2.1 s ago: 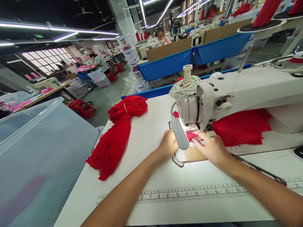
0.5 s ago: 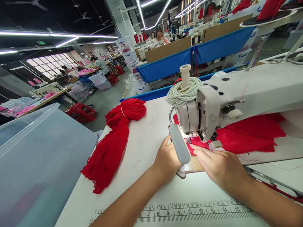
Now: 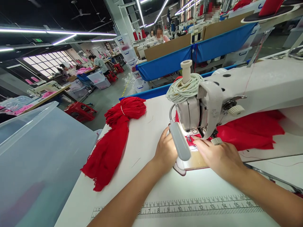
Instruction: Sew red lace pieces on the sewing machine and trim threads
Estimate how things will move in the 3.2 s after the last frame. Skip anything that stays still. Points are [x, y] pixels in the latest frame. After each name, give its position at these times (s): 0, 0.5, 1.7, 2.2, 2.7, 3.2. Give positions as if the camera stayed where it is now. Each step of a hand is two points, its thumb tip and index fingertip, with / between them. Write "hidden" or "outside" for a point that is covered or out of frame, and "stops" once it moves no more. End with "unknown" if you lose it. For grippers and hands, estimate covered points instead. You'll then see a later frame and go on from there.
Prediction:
right hand: [208, 146]/[201, 148] [201, 145]/[198, 146] [200, 145]/[196, 146] [207, 142]/[203, 147] [202, 140]/[201, 144] [210, 144]/[211, 154]

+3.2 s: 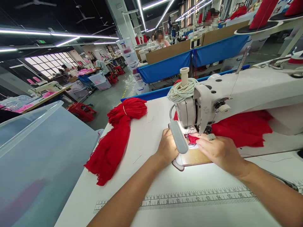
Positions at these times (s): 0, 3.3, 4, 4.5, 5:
left hand: [185, 141]/[189, 146] [188, 154]/[182, 153] [186, 151]/[187, 147] [184, 153]/[185, 161] [186, 156]/[188, 149]
right hand: [206, 141]/[207, 150] [205, 143]/[197, 148] [203, 145]/[193, 145] [201, 146]/[191, 147] [199, 145]/[194, 147]

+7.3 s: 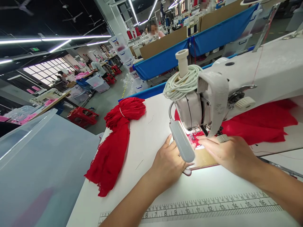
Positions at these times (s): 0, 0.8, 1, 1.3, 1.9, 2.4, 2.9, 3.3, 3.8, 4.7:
left hand: [194, 162]/[191, 149] [194, 165]/[191, 149] [194, 165]/[190, 150] [193, 165]/[190, 150] [194, 164]/[189, 152] [193, 164]/[190, 152] [194, 164]/[191, 152] [193, 165]/[191, 152] [194, 165]/[188, 153] [189, 154]/[184, 158]
right hand: [213, 146]/[207, 150] [211, 145]/[208, 150] [213, 146]/[207, 149] [210, 146]/[205, 149] [214, 136]/[222, 147] [218, 136]/[223, 145] [215, 137]/[223, 147] [207, 146]/[214, 157] [207, 145]/[214, 157] [207, 145]/[209, 154]

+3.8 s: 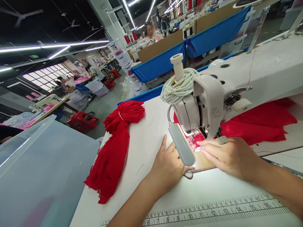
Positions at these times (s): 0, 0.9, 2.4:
left hand: [195, 168]/[189, 156] [190, 157]/[185, 160] [190, 144]/[190, 150]
right hand: [208, 147]/[216, 159] [208, 146]/[211, 156] [208, 148]/[213, 157]

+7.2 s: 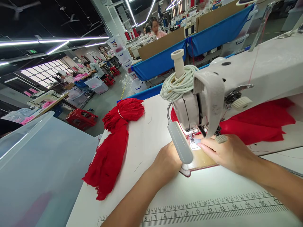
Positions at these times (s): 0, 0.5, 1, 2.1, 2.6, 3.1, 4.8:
small gathered red lace piece: [189, 132] [191, 133] [191, 134] [192, 135] [192, 135] [191, 137] [175, 175]
right hand: [204, 141]/[209, 151] [219, 137]/[222, 146] [218, 134]/[222, 144] [218, 136]/[222, 145] [212, 135]/[217, 144] [207, 144]/[208, 152] [191, 194]/[198, 191]

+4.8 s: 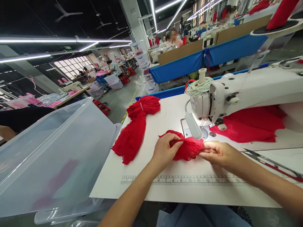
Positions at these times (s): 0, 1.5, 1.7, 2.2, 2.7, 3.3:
small gathered red lace piece: [186, 146] [187, 145] [187, 145] [188, 147] [192, 150] [193, 151]
left hand: [181, 141]/[181, 144] [192, 143]/[192, 150] [191, 142]/[191, 147] [198, 150]/[195, 148] [199, 151]/[199, 150] [201, 152]/[200, 153]
right hand: [197, 153]/[201, 157] [198, 146]/[197, 145] [196, 148]/[195, 146] [198, 145]/[197, 149] [202, 145]/[200, 142] [206, 142]/[205, 148]

